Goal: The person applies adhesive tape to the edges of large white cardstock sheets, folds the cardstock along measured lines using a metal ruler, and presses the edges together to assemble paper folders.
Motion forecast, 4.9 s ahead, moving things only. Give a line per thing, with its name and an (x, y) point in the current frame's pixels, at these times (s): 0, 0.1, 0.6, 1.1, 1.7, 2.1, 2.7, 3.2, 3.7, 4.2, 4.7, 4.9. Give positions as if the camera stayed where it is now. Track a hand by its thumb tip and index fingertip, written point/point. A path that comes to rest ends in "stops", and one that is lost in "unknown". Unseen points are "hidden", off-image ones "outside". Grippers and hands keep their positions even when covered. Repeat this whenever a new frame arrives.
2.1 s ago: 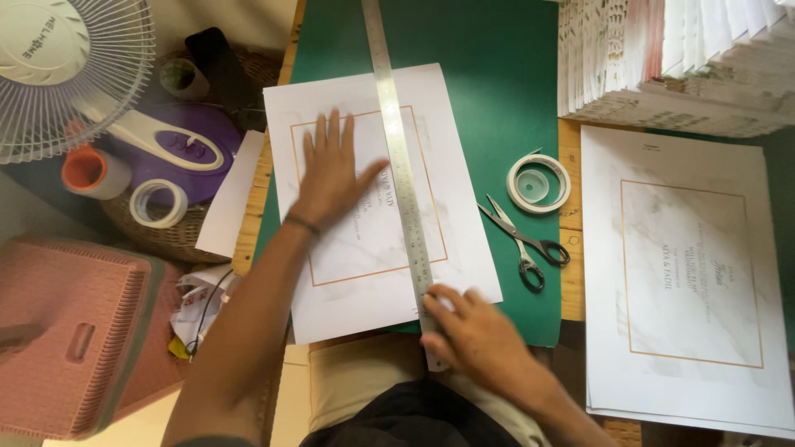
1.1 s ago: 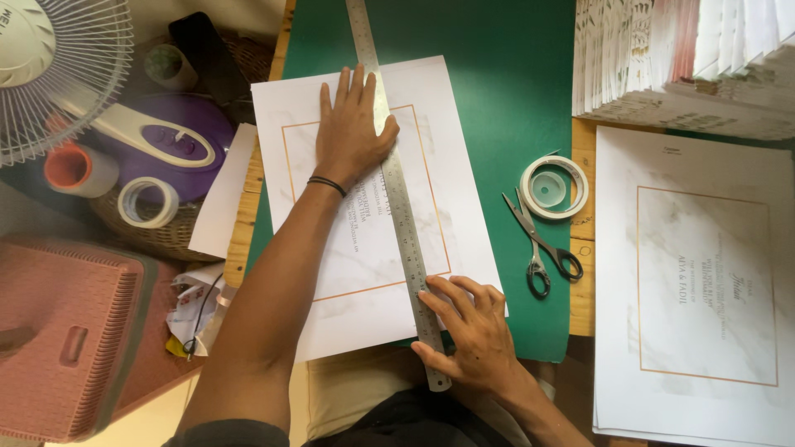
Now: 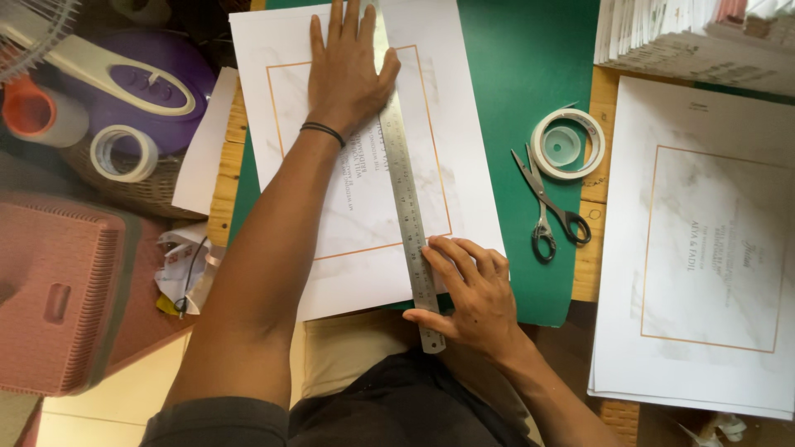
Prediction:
printed white cardstock sheets with gold border: (370, 159) (370, 159) (370, 159) (370, 159) (372, 167) (378, 174) (357, 170) (388, 161) (344, 165) (352, 162) stops
long metal ruler: (395, 143) (396, 141) (397, 141) (401, 145) (396, 146) (397, 156) (386, 154) (464, 171) (399, 142) (390, 147) (380, 149) (377, 145)
small clear plastic cap: (560, 145) (560, 145) (560, 145) (560, 145) (560, 145) (560, 145) (560, 145) (560, 145) (560, 145) (579, 137) (446, 215) (431, 143)
left hand: (393, 54)/(367, 6) (393, 52)/(368, 4) (392, 55)/(368, 6) (411, 109)/(374, 41) (401, 179)/(382, 74) (408, 181)/(388, 74) (403, 182)/(384, 63) (399, 140)/(374, 76) (335, 69)/(309, 18) (418, 199)/(402, 99) (418, 214)/(394, 103) (419, 213)/(393, 103)
right hand: (405, 314)/(429, 249) (403, 316)/(429, 251) (406, 311)/(426, 254) (411, 304)/(428, 260) (543, 293)/(521, 246) outside/(403, 8) (415, 362)/(454, 283) (583, 345)/(543, 283) (436, 318)/(442, 259) (564, 151)/(567, 144) (460, 237)/(432, 213) (448, 153)/(419, 133)

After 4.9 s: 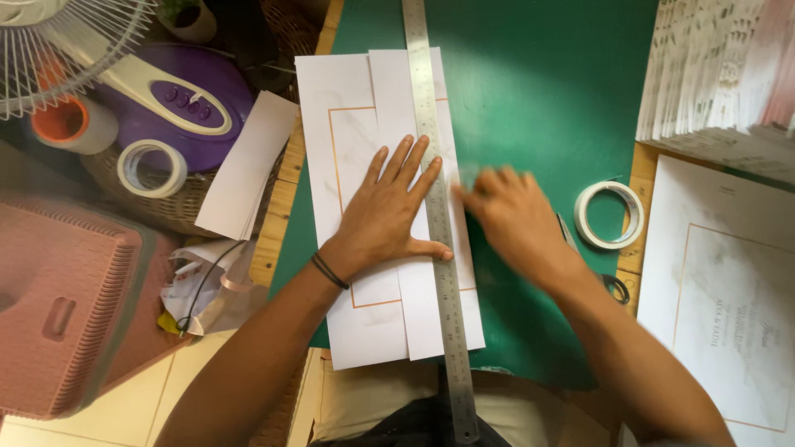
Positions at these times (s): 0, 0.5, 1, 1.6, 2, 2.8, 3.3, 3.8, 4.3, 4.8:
printed white cardstock sheets with gold border: (389, 206) (391, 208) (380, 207) (398, 259) (536, 280) (401, 215) (396, 212) stops
long metal ruler: (437, 211) (441, 203) (453, 221) (512, 195) (490, 193) (454, 190) (449, 191) (448, 201) (449, 200) (443, 194)
small clear plastic cap: (465, 195) (440, 71) (510, 364) (556, 247) stops
left hand: (452, 266)/(436, 158) (450, 273)/(427, 146) (449, 271)/(439, 163) (527, 430)/(557, 374) (582, 172)/(546, 61) (444, 117)/(429, 66) (433, 115)/(428, 66) (434, 112)/(426, 64) (446, 112)/(432, 65) (453, 224)/(432, 107)
right hand: (484, 210)/(458, 187) (438, 66)/(449, 67) (512, 389)/(513, 365) (556, 372)/(534, 354) (563, 373)/(551, 316) (459, 383)/(475, 331) (464, 364)/(482, 327) (463, 366)/(487, 315) (465, 363)/(485, 319) (473, 412)/(490, 338)

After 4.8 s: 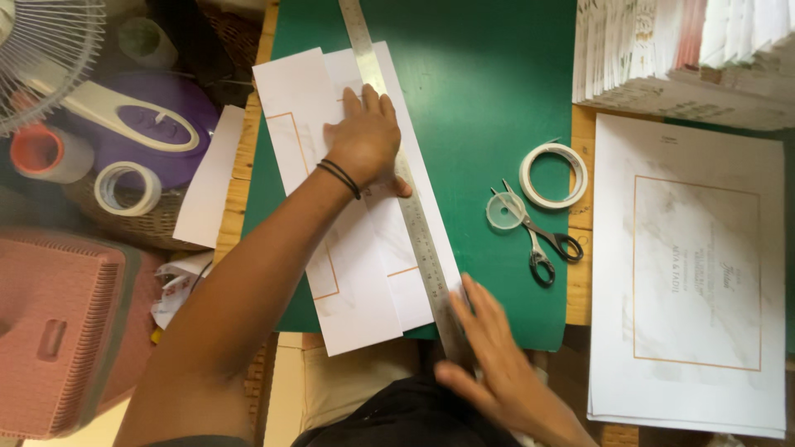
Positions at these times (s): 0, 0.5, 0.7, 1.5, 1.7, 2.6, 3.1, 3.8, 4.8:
printed white cardstock sheets with gold border: (358, 199) (355, 200) (361, 199) (364, 194) (358, 197) (351, 193) (346, 191) (359, 211) (785, 323)
long metal ruler: (402, 180) (404, 187) (406, 187) (432, 166) (443, 155) (398, 182) (391, 181) (426, 174) (483, 192)
small clear plastic cap: (504, 211) (504, 211) (504, 211) (504, 211) (504, 211) (431, 188) (386, 74) (588, 226) (596, 226)
left hand: (410, 204)/(377, 97) (407, 207)/(378, 100) (406, 205)/(383, 99) (417, 188)/(390, 103) (413, 200)/(408, 121) (415, 232)/(389, 132) (410, 234)/(368, 122) (418, 333)/(379, 224) (448, 254)/(440, 194)
right hand: (439, 377)/(450, 305) (472, 203)/(429, 195) (410, 34)/(387, 51) (524, 336)/(514, 312) (517, 325)/(514, 285) (435, 214)/(420, 198) (377, 68)/(391, 70) (434, 390)/(450, 381) outside

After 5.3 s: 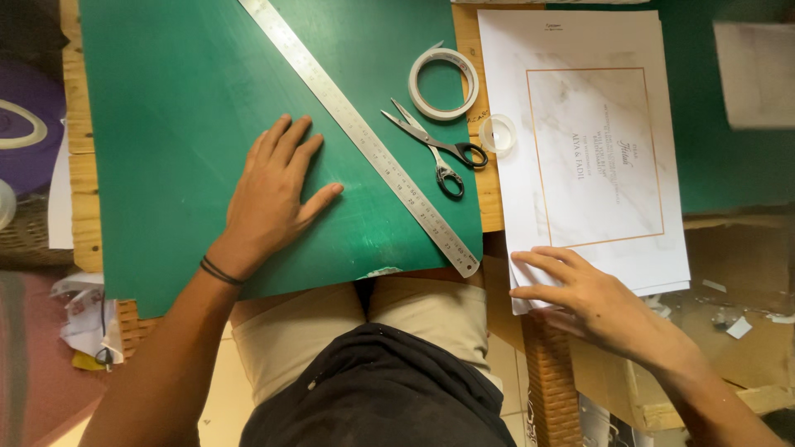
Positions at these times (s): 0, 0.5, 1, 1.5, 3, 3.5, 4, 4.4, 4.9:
small clear plastic cap: (497, 133) (497, 133) (497, 133) (497, 133) (497, 133) (497, 133) (483, 168) (472, 195) (465, 123)
printed white cardstock sheets with gold border: (586, 155) (586, 155) (586, 155) (586, 155) (616, 163) (634, 206) (421, 164) (197, 266) (173, 272)
left hand: (339, 188)/(314, 137) (339, 188)/(316, 135) (340, 186)/(316, 135) (339, 187)/(315, 136) (338, 184)/(310, 122) (392, 252)/(388, 189) (264, 259)/(284, 238) (59, 344)/(46, 312) outside
right hand: (538, 318)/(509, 292) (532, 321)/(509, 290) (535, 321)/(503, 290) (533, 319)/(504, 290) (641, 273)/(646, 250) (675, 260)/(692, 248) (333, 353)/(319, 365) (458, 220)/(460, 186) (454, 109)/(465, 87)

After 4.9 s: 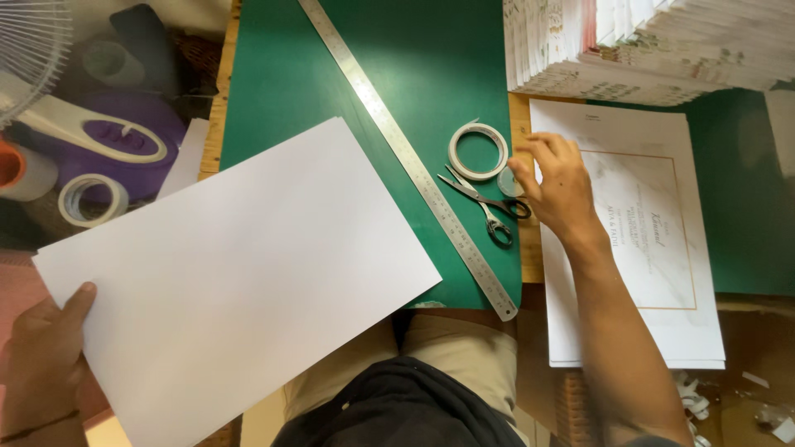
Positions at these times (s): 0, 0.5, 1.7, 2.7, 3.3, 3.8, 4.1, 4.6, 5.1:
thin white tape roll: (478, 151) (411, 173) (453, 296) (452, 334) (448, 335) (451, 338) (450, 338) (451, 325) (451, 331)
printed white cardstock sheets with gold border: (236, 283) (228, 286) (254, 266) (268, 254) stops
left hand: (85, 289)/(95, 287) (67, 287)/(81, 289) (88, 241)/(65, 227) (359, 114)/(355, 88) (355, 109)/(352, 88) (363, 113)/(356, 103) (366, 126)/(358, 107) (359, 107)/(352, 85) (360, 108)/(349, 82)
right hand: (504, 168)/(514, 152) (426, 206)/(426, 193) (449, 338)/(444, 328) (445, 339)/(446, 319) (452, 325)/(449, 314) (469, 312)/(455, 308) (467, 312)/(454, 308) (450, 327)/(444, 308) (451, 322)/(444, 309)

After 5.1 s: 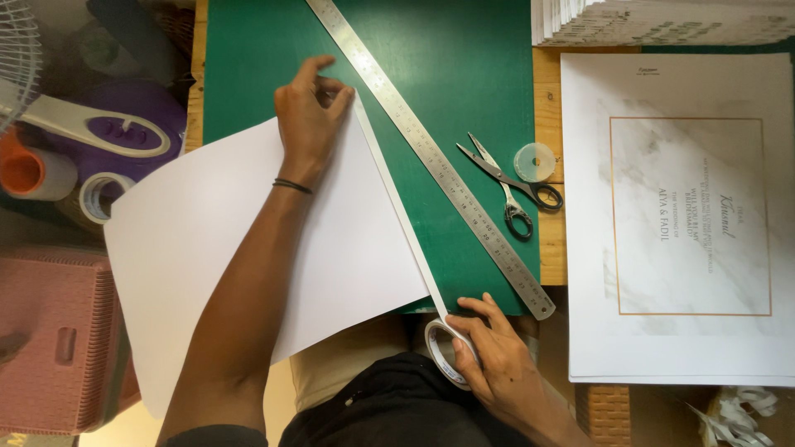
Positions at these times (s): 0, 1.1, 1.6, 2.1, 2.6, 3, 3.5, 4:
thin white tape roll: (452, 353) (447, 347) (470, 353) (455, 333) (464, 294) (457, 299) (470, 315) (436, 309)
black-handled scissors: (504, 179) (504, 179) (504, 179) (513, 185) (520, 234) (526, 218) (508, 196) (508, 196)
printed white cardstock sheets with gold border: (266, 251) (266, 251) (266, 251) (266, 251) (266, 251) (266, 251) (267, 255) (258, 271)
left hand: (350, 88)/(334, 58) (357, 80)/(330, 60) (431, 338)/(448, 300) (440, 312)/(447, 291) (438, 276)/(427, 275) (435, 279)/(433, 274) (436, 296)/(436, 223) (391, 261)/(393, 216)
right hand: (453, 341)/(448, 323) (447, 338)/(442, 310) (462, 352)/(461, 331) (526, 225)/(539, 190) (547, 257)/(514, 225) (556, 255)/(536, 219) (452, 356)/(464, 342) (442, 351)/(435, 342)

